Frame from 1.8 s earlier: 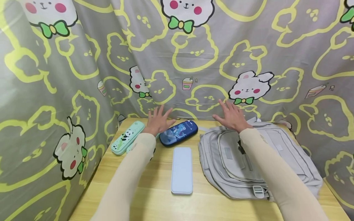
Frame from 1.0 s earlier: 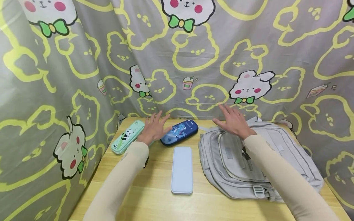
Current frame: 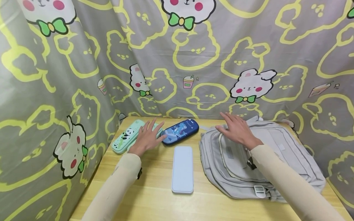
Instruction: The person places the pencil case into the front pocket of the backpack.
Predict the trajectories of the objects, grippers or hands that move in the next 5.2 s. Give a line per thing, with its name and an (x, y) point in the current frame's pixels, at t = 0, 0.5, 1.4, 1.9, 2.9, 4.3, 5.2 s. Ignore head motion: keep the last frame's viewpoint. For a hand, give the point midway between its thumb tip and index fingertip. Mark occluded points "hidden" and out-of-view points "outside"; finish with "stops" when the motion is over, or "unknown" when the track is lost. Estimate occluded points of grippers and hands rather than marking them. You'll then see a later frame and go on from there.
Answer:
left hand: (164, 129) (159, 134) (150, 141) unknown
right hand: (220, 120) (221, 125) (222, 138) (221, 145) (220, 151) (222, 151) (227, 149)

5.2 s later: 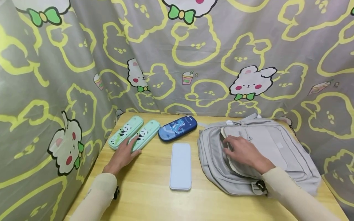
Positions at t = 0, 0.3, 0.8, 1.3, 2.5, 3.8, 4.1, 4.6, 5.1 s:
mint green panda pencil case: (145, 135) (145, 135) (144, 134) (145, 132) (164, 132) (188, 141) (193, 143) (200, 146) (206, 149)
left hand: (138, 144) (137, 143) (135, 142) (137, 140) (155, 139) (179, 147) (183, 149) (190, 152) (196, 155)
right hand: (225, 147) (229, 143) (237, 139) (243, 138) (248, 137) (252, 136) stops

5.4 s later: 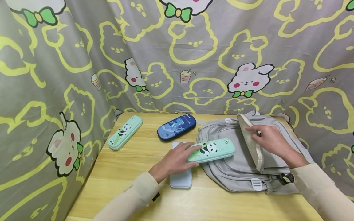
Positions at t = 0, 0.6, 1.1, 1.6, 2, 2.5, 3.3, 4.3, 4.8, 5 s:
mint green panda pencil case: (211, 151) (222, 155) (229, 158) (232, 158) (233, 158) (234, 158) (232, 157) (234, 157) (237, 156) (239, 156)
left hand: (201, 156) (212, 160) (219, 162) (222, 162) (223, 161) (226, 161) (220, 160) (217, 158) (221, 157) (224, 157)

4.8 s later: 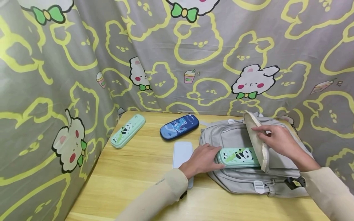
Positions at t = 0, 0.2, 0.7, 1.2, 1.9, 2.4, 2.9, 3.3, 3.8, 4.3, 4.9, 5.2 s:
mint green panda pencil case: (240, 157) (242, 157) (245, 158) (246, 158) (248, 158) stops
left hand: (224, 158) (227, 158) (231, 159) (234, 159) (237, 159) (240, 160) (244, 159) (246, 159) (248, 159) (246, 158) (233, 159) (227, 160)

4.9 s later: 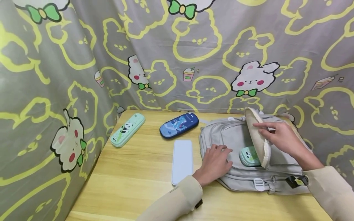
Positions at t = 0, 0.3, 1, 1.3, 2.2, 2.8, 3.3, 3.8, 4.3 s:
left hand: (233, 157) (227, 158) (208, 161) (202, 161) (194, 163) (191, 162) (188, 162) (185, 162) (183, 163)

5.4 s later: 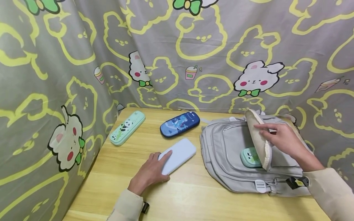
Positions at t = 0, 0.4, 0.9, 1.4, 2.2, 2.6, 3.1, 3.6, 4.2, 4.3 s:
pale blue pencil case: (176, 157) (176, 155) (178, 152) (182, 149) (193, 145) (203, 143) (209, 139) (213, 137) (224, 136) (225, 136)
left hand: (171, 165) (169, 163) (169, 160) (173, 157) (184, 153) (192, 149) (199, 145) (203, 143) (214, 141) (214, 141)

